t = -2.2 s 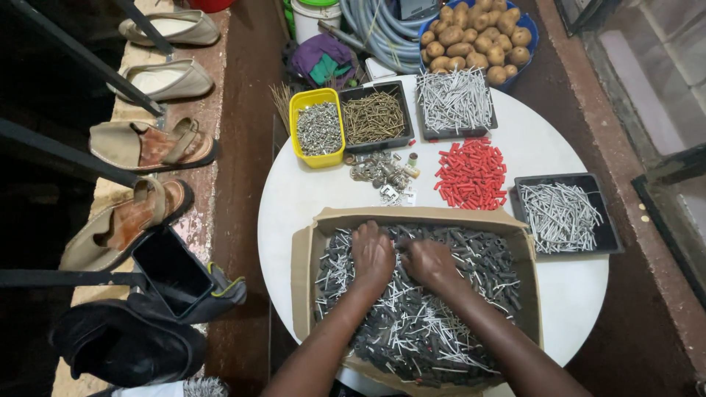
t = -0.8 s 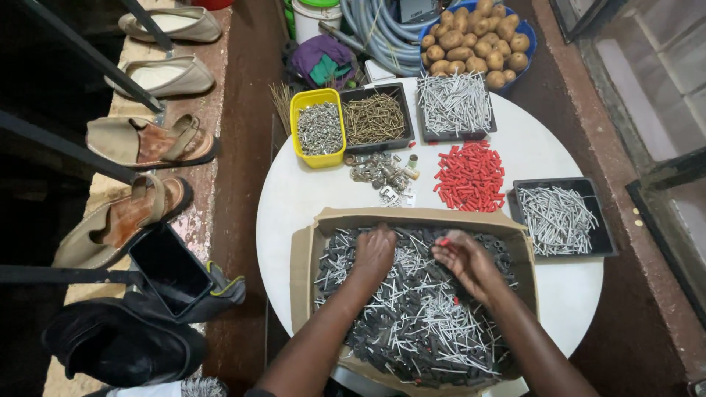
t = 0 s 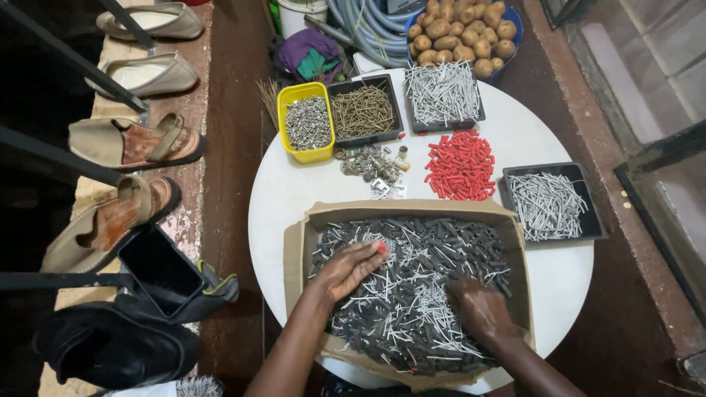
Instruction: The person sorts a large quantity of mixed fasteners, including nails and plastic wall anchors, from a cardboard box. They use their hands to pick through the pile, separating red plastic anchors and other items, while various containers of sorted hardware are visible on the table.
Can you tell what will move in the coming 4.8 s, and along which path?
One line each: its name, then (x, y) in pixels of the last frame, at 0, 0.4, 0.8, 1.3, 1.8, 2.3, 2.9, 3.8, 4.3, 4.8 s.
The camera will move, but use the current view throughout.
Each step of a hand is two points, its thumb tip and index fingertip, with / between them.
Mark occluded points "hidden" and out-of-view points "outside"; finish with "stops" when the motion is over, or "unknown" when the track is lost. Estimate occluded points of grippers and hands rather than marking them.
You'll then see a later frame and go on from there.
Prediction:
handful of red plastic wall anchors: (382, 248) (365, 285) (387, 296) (375, 302) (378, 321) (379, 313) (382, 304) (379, 299) (394, 290) (437, 218)
left hand: (376, 247)/(383, 245) (374, 272)/(383, 275) (386, 279)/(404, 287) (384, 272)/(377, 292) (392, 292)/(386, 315) (403, 304)/(408, 312) (380, 278)/(404, 287) (387, 278)/(403, 286) (394, 269)/(413, 272) (441, 245)/(443, 232)
right hand: (450, 293)/(448, 293) (451, 294)/(452, 301) (429, 302)/(437, 295) (419, 351)/(411, 327) (441, 332)/(440, 325) (445, 322)/(451, 314) (432, 343)/(435, 345) (413, 327)/(423, 333) (409, 280)/(406, 270) (435, 232)/(411, 218)

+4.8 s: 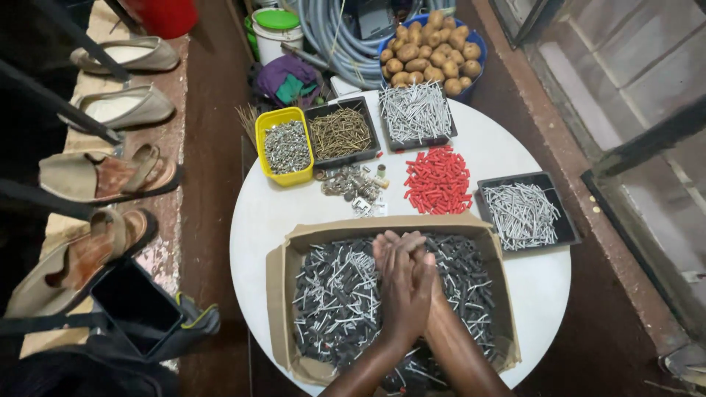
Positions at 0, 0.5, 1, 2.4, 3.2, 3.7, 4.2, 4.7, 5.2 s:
handful of red plastic wall anchors: (418, 231) (450, 171) (448, 164) hidden hidden hidden hidden hidden hidden
red plastic wall anchor: hidden hidden hidden hidden (393, 341) (381, 348) (368, 354) hidden hidden
left hand: (419, 257)/(421, 244) (344, 257)/(353, 258) (357, 283)/(363, 288) (382, 369)/(389, 325) (392, 346)/(395, 340) (377, 337)/(380, 341) (373, 321)/(387, 328) (410, 329)/(403, 298) (430, 372)/(421, 312)
right hand: (416, 246)/(393, 233) (444, 170)/(444, 174) (446, 163)/(444, 165) (408, 389)/(406, 384) (416, 363)/(416, 346) (424, 391)/(419, 375) (442, 327)/(445, 309) (431, 278)/(417, 278) (455, 188)/(463, 190)

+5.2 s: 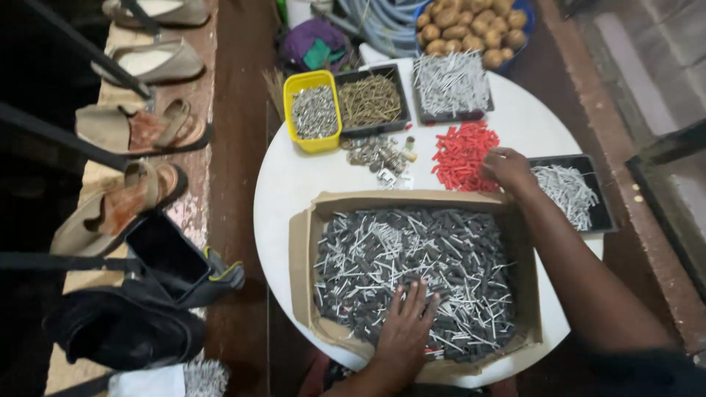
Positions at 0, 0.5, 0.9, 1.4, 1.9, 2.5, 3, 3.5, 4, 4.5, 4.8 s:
left hand: (445, 351)/(441, 292) (410, 336)/(433, 295) (376, 318)/(413, 287) (364, 321)/(356, 273) (375, 319)/(360, 303) (348, 298)/(349, 300) (365, 302)/(360, 302) (365, 286)/(364, 283) (346, 305)/(345, 303) (341, 310)/(345, 305) (351, 306)/(347, 304)
right hand: (485, 170)/(493, 173) (452, 323)/(449, 324) (435, 361)/(450, 368) (442, 360)/(432, 351) (438, 351)/(454, 363) (445, 286)/(454, 290) (444, 294)/(441, 293) (425, 280)/(418, 285) (422, 283)/(416, 282) (442, 352)/(464, 365) (434, 355)/(444, 352)

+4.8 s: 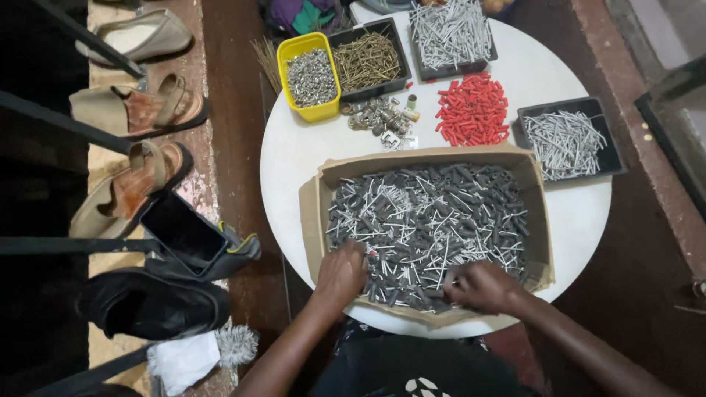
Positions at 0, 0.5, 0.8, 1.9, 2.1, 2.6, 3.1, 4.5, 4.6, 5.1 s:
handful of red plastic wall anchors: hidden (483, 280) hidden hidden hidden hidden hidden (476, 273) (464, 273) (442, 262)
left hand: (365, 263)/(361, 262) (373, 260)/(365, 262) (365, 266)/(360, 263) (369, 265)/(362, 259) (372, 266)/(366, 254) (372, 263)/(370, 263) (365, 256)/(359, 260) (420, 249)/(429, 253) (426, 245)/(439, 258) (414, 219)/(435, 236)
right hand: (449, 299)/(458, 297) (481, 264)/(467, 261) (484, 267)/(467, 263) (478, 267)/(461, 262) (479, 269)/(462, 263) (460, 299)/(467, 296) (458, 293)/(472, 294) (449, 257)/(453, 262) (436, 265)/(439, 262) (452, 240)/(435, 244)

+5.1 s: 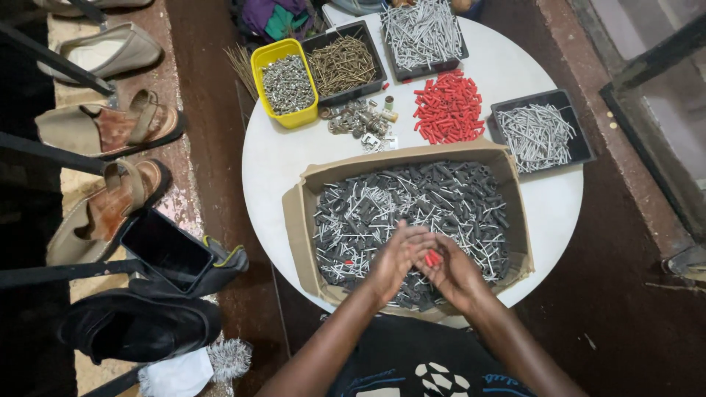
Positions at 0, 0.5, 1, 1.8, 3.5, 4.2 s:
handful of red plastic wall anchors: (432, 258) (440, 235) (445, 239) (456, 262) hidden hidden
left hand: (402, 219)/(424, 234) (354, 247)/(352, 251) (353, 255)/(352, 257) (343, 256)/(340, 255) (350, 262)/(338, 257) (351, 272)/(351, 267)
right hand: (441, 236)/(425, 241) (428, 233)/(432, 234) (437, 244)/(433, 236) (449, 244)/(435, 243) (461, 126)/(476, 124) (461, 149)/(462, 135)

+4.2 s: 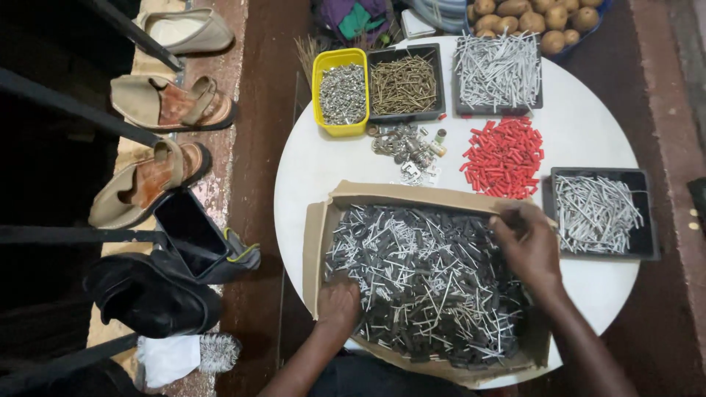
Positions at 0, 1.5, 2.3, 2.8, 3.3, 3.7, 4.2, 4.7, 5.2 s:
bunch of silver nails: hidden hidden hidden hidden (397, 301) (354, 293) (361, 285) (362, 292) (387, 283)
left hand: (353, 299)/(355, 294) (418, 306)/(416, 294) (414, 290)/(412, 271) (417, 334)/(434, 307) (389, 274)/(410, 282) (356, 265)/(370, 275) (363, 261)/(374, 273) (367, 268)/(377, 264) (387, 250)/(392, 266)
right hand: (497, 220)/(504, 203) (474, 278)/(472, 275) (540, 197)/(542, 187) (440, 302)/(444, 296) (407, 281)/(405, 277) (407, 264)/(409, 265) (395, 306)/(397, 294) (393, 253)/(404, 252) (387, 277)/(395, 280)

